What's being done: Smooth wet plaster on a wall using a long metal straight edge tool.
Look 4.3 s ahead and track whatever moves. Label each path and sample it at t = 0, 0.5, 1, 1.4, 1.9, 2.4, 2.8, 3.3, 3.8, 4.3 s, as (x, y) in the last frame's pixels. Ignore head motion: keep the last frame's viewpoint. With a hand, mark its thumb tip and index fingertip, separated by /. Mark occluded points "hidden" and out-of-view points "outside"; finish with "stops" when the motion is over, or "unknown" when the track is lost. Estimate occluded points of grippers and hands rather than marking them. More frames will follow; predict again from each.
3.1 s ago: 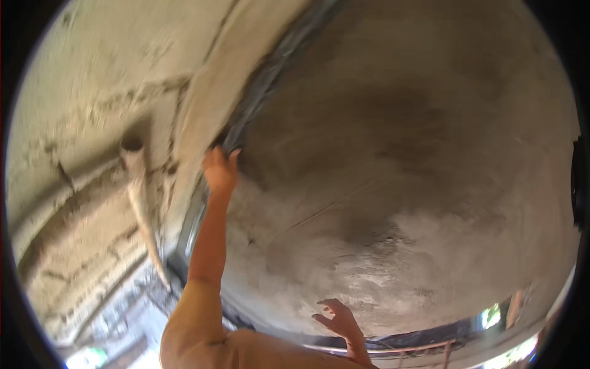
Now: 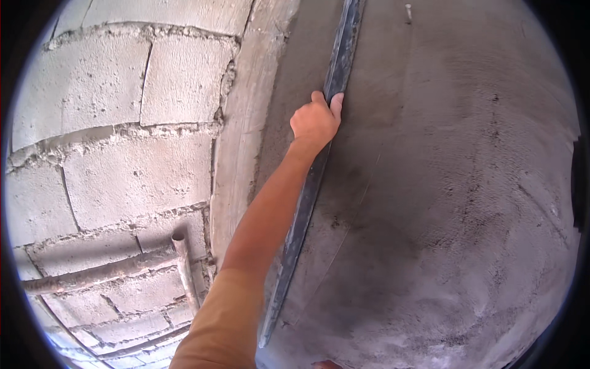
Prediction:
long metal straight edge: (330, 115) (260, 148) (295, 126) (312, 191) (310, 114) (357, 59) (315, 155) (315, 204) (298, 192) (301, 231)
left hand: (323, 105)/(302, 113) (266, 147)/(250, 154) (304, 117)/(285, 124) (316, 196)/(300, 198) (319, 112)/(299, 114) (321, 190)/(302, 190) (326, 154)/(308, 157) (319, 208)/(300, 205) (311, 191)/(288, 192) (314, 216)/(296, 219)
right hand: outside/(307, 364) outside outside outside outside outside outside outside outside outside

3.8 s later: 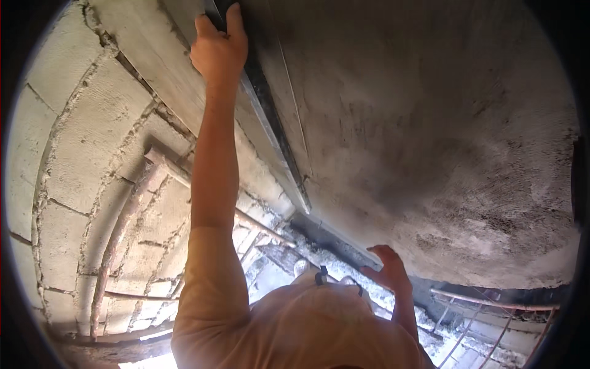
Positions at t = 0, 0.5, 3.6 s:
long metal straight edge: (226, 18) (251, 60) (259, 94)
left hand: (239, 8)/(215, 26) (256, 33)/(238, 49) (237, 20)/(230, 12)
right hand: (362, 269)/(371, 249) (368, 271)/(376, 250) (312, 181)/(305, 177)

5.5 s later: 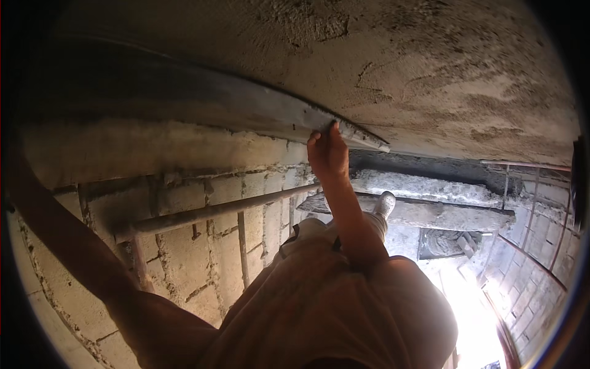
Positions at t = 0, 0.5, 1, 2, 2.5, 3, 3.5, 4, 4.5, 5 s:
long metal straight edge: (207, 97) (218, 106) (190, 112) (197, 103) (201, 121) (177, 116) (191, 110) (188, 113) (165, 148) (170, 102)
right hand: (336, 123)/(331, 123) (330, 132)/(326, 132) (319, 132)/(311, 131) (329, 130)/(322, 132) (322, 137)/(317, 138) (313, 133)/(308, 132) (321, 134)/(318, 134) (320, 133)/(314, 132) (307, 160)/(303, 161) (316, 129)/(310, 130)

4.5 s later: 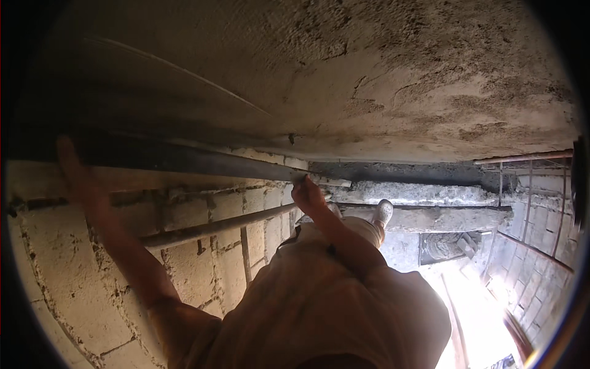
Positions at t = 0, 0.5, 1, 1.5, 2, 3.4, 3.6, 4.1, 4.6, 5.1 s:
long metal straight edge: (175, 158) (185, 113) (213, 120) (163, 128) (151, 130) (166, 112) (150, 132) (183, 117) (166, 128) (151, 69)
right hand: (308, 173)/(305, 174) (317, 143)/(311, 143) (324, 153)/(320, 154) (275, 150)/(271, 151) (268, 145)/(266, 145) (270, 136)/(267, 139) (258, 140)/(256, 143) (298, 155)/(291, 158) (210, 141)/(200, 144) (189, 104)/(193, 103)

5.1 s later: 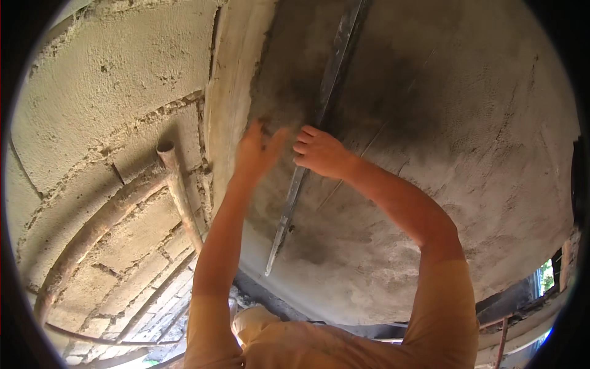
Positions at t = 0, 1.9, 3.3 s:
long metal straight edge: (318, 125) (279, 181) (240, 214)
left hand: (284, 132)/(268, 122) (284, 185)/(270, 181) (241, 236)/(236, 244)
right hand: (308, 159)/(308, 161) (516, 271)/(512, 250) (380, 261)/(380, 247)

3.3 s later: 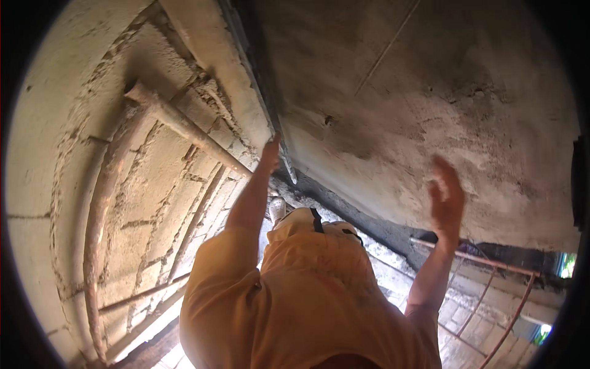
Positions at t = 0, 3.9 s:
long metal straight edge: (269, 111) (259, 82)
left hand: (272, 135)/(271, 144) (261, 110)/(243, 101)
right hand: (434, 180)/(436, 160) (448, 163)/(462, 138)

